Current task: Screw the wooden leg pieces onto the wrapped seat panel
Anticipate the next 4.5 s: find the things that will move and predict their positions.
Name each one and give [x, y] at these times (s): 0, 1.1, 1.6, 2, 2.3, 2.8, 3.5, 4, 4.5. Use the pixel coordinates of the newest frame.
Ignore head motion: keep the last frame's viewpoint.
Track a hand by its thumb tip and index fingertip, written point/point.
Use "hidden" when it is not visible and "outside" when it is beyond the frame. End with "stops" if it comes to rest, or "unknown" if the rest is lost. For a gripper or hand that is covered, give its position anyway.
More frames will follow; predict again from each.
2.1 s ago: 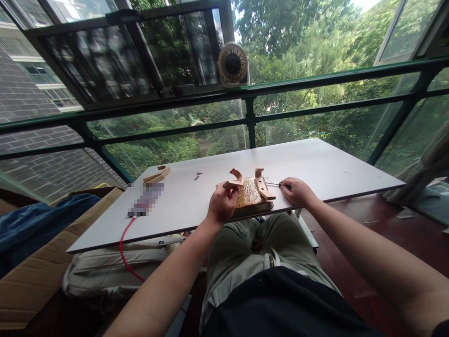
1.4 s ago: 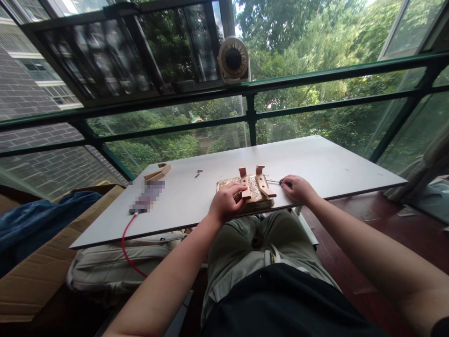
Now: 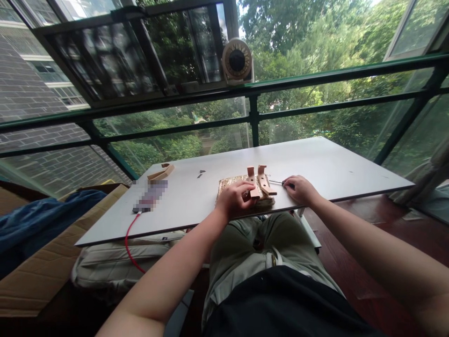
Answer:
wooden leg piece with hooked end: [253, 183] [251, 172] stops
black-handled screwdriver: [283, 183] [269, 157] stops
small metal screw: hidden hidden [198, 175] [199, 173] [216, 159] [229, 161] [249, 164] stops
left hand: [255, 198]/[256, 189] [235, 171]/[236, 160] [198, 176]/[198, 177] [199, 173]/[197, 174] [216, 161]/[216, 158] [245, 170]/[249, 168] [244, 169]/[247, 166] [246, 165]/[247, 161] [246, 167]/[250, 163]
right hand: [286, 186]/[283, 187] [269, 158]/[268, 158] stops

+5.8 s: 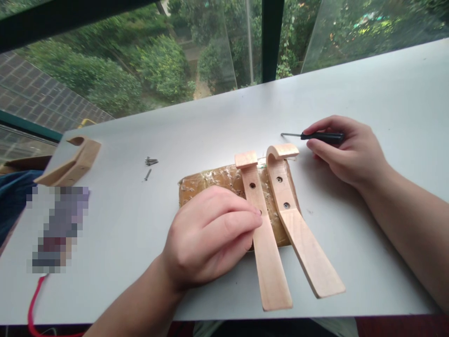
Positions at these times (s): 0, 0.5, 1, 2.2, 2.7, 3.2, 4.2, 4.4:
black-handled screwdriver: [314, 137] [315, 136] [315, 137] [312, 137] [312, 138] hidden [251, 150] [249, 151]
small metal screw: [260, 213] [260, 211] [255, 210] hidden hidden [251, 187] stops
left hand: [252, 229]/[264, 224] [252, 225]/[265, 219] [244, 218]/[255, 214] [244, 191]/[253, 188] [249, 192]/[256, 190] [246, 192]/[238, 189] [246, 190]/[235, 183] [246, 190]/[235, 185]

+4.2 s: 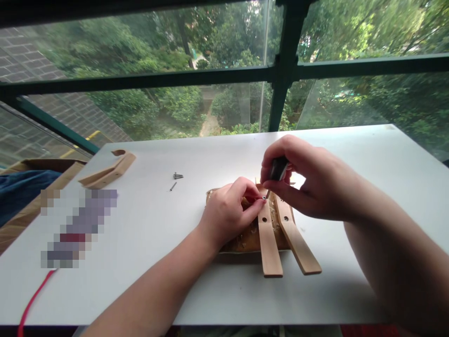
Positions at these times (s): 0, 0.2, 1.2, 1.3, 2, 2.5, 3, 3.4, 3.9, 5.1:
left hand: [260, 202]/[254, 196] [260, 201]/[254, 197] [259, 204]/[263, 200] [259, 208]/[264, 198] [262, 207]/[263, 203] [265, 199]/[261, 199] stops
right hand: [274, 187]/[268, 172] [273, 187]/[267, 171] [268, 182]/[272, 170] [269, 180]/[275, 169] [265, 184]/[270, 173] [260, 185]/[266, 174] [277, 186]/[253, 160] [270, 186]/[264, 179] [281, 189]/[260, 173] [262, 184]/[273, 185]

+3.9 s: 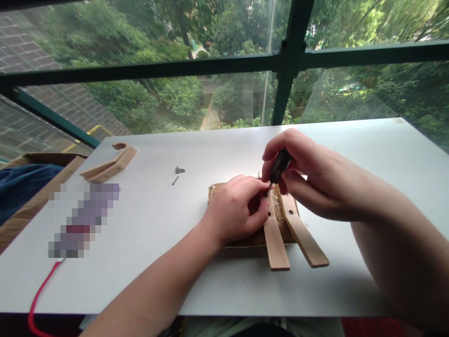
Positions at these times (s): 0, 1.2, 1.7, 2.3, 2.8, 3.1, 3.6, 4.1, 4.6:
left hand: [267, 202]/[268, 195] [269, 199]/[266, 193] [266, 192]/[266, 193] [260, 199]/[266, 196] [263, 193]/[266, 192] [263, 196]/[265, 194] [263, 202]/[265, 195] [265, 202]/[264, 197] [267, 201]/[266, 193]
right hand: [287, 182]/[266, 165] [267, 177]/[278, 178] [285, 192]/[269, 149] [279, 180]/[283, 169] [277, 191]/[265, 170] [286, 182]/[264, 169] [272, 177]/[271, 172] [274, 181]/[269, 172] [282, 182]/[263, 164]

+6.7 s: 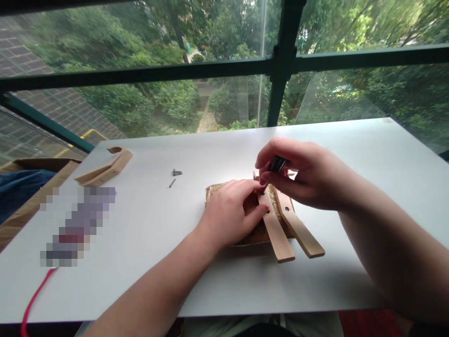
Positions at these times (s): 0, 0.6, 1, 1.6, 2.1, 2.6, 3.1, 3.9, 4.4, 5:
left hand: [265, 206]/[264, 193] [264, 206]/[264, 191] [262, 205]/[264, 191] [260, 206]/[264, 190] [245, 222]/[251, 175] [265, 239]/[266, 171] [263, 229]/[261, 183] [261, 227]/[262, 196] [262, 225]/[264, 192] [264, 234]/[263, 188]
right hand: [273, 180]/[264, 172] [271, 179]/[275, 172] [268, 179]/[262, 174] [281, 176]/[268, 168] [278, 177]/[279, 169] [274, 181]/[274, 177] [275, 177]/[272, 171] [271, 180]/[258, 164] [274, 180]/[263, 170] [273, 186]/[271, 179]

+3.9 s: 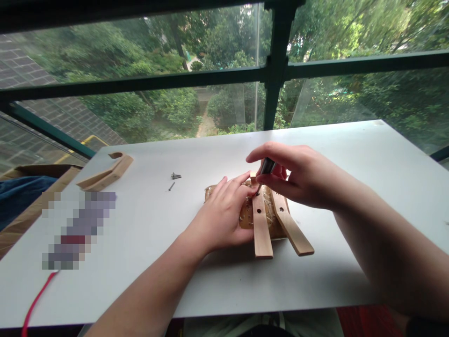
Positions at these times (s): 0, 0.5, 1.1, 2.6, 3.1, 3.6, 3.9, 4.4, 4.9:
right hand: [264, 181]/[251, 166] [266, 180]/[255, 171] [265, 186]/[264, 180] [262, 179]/[263, 173] [261, 181]/[262, 178] [269, 179]/[257, 173] [261, 183]/[269, 180] [265, 186]/[258, 183] [257, 186]/[267, 179]

